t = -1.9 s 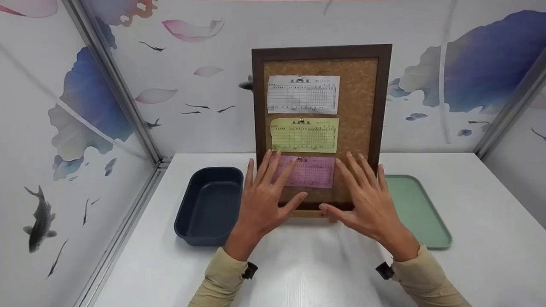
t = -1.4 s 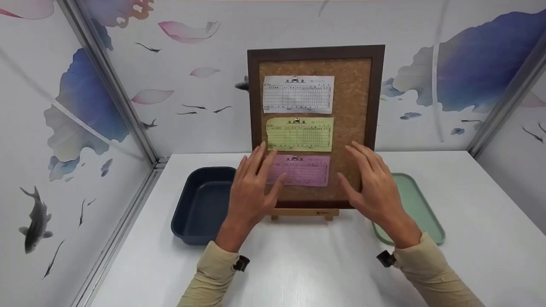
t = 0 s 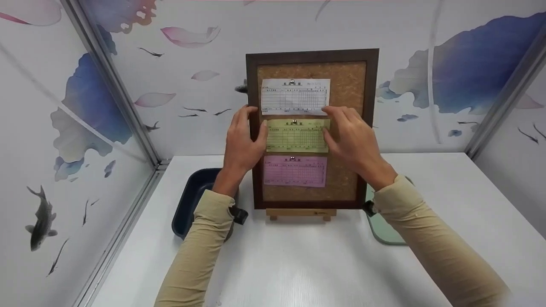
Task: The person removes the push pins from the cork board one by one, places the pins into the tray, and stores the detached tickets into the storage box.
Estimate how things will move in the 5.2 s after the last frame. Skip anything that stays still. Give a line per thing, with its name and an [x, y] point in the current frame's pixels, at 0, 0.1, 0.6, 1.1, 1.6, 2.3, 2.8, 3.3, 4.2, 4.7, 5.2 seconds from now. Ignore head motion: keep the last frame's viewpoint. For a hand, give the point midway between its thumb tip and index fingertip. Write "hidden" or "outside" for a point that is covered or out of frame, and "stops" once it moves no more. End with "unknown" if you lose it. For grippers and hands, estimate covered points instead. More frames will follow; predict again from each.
right hand: [326, 122] [324, 121] [314, 114] [306, 102] [300, 94] [297, 87] [295, 85] [297, 84] [298, 83] [300, 84] [305, 87]

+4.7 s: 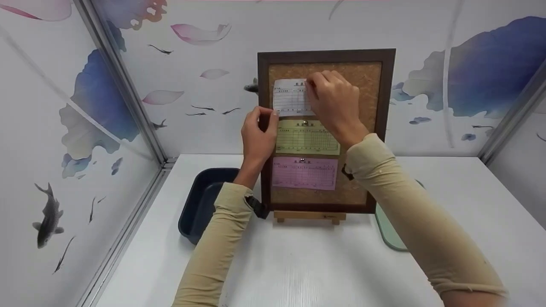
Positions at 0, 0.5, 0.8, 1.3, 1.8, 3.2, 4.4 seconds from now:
white paper ticket: [299, 97] [304, 97] [305, 96] [294, 96] [291, 110] [290, 133] [257, 169]
silver push pin: [307, 80] [312, 82] [322, 84] [336, 95] [349, 108] [405, 137] [404, 190]
left hand: [280, 115] [281, 115] [279, 115] [269, 118] [268, 129] [268, 152] [234, 155]
right hand: [312, 84] [318, 88] [326, 90] [341, 99] [354, 112] [408, 141] [406, 192]

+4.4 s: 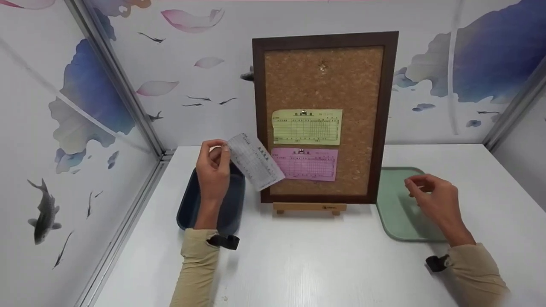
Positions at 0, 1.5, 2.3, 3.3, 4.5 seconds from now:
white paper ticket: [255, 161] [222, 199] [226, 201] stops
silver push pin: [406, 180] [404, 199] [404, 201] [405, 200] hidden
left hand: [231, 147] [216, 171] [215, 175] [220, 173] [256, 147]
right hand: [408, 182] [407, 199] [408, 200] [413, 194] [393, 171]

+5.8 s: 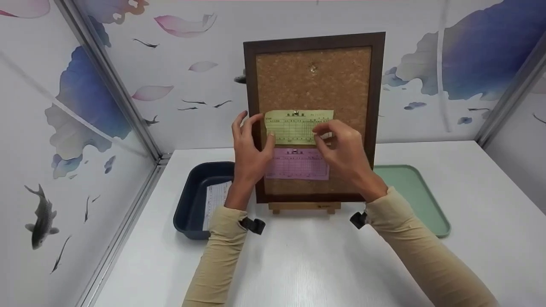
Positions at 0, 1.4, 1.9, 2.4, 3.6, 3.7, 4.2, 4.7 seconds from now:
silver push pin: [296, 113] [296, 113] [293, 112] [295, 111] [297, 112] [298, 112] [304, 111] [310, 112]
right hand: [319, 136] [301, 120] [297, 117] [297, 114] [302, 116] [302, 116] [308, 114] [314, 114]

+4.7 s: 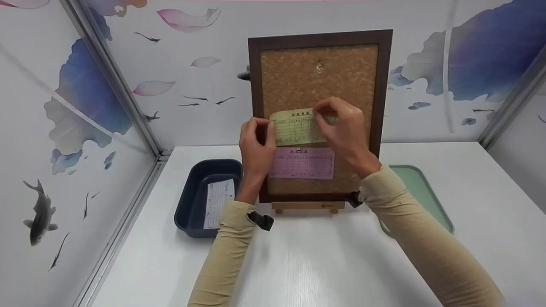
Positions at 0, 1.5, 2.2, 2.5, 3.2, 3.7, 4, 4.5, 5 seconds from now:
yellow-green paper ticket: [301, 126] [273, 142] [262, 157] [255, 168] [243, 174] [219, 174] [210, 171] [204, 188] [207, 201]
silver push pin: [314, 110] [383, 152] [400, 169] [404, 176] [406, 187] [405, 195] stops
left hand: [276, 125] [248, 144] [236, 152] [231, 154] [222, 155] [201, 157] [192, 157] [200, 171] [208, 173]
right hand: [319, 113] [389, 152] [405, 169] [408, 174] [411, 185] [408, 194] stops

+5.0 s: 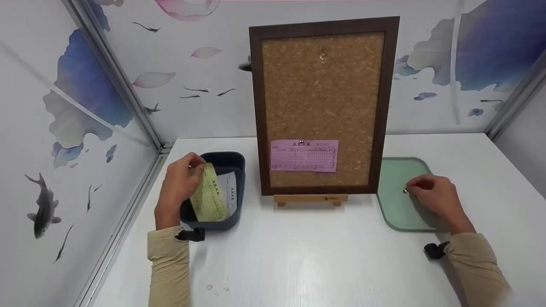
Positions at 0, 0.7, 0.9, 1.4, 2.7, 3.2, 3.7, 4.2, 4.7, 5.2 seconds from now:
left hand: [209, 166] [220, 164] [222, 164] [238, 162] [268, 140] [271, 138] [281, 144] stops
right hand: [410, 187] [410, 186] [409, 186] [401, 169] [347, 154] [331, 153] [316, 150] [308, 149] stops

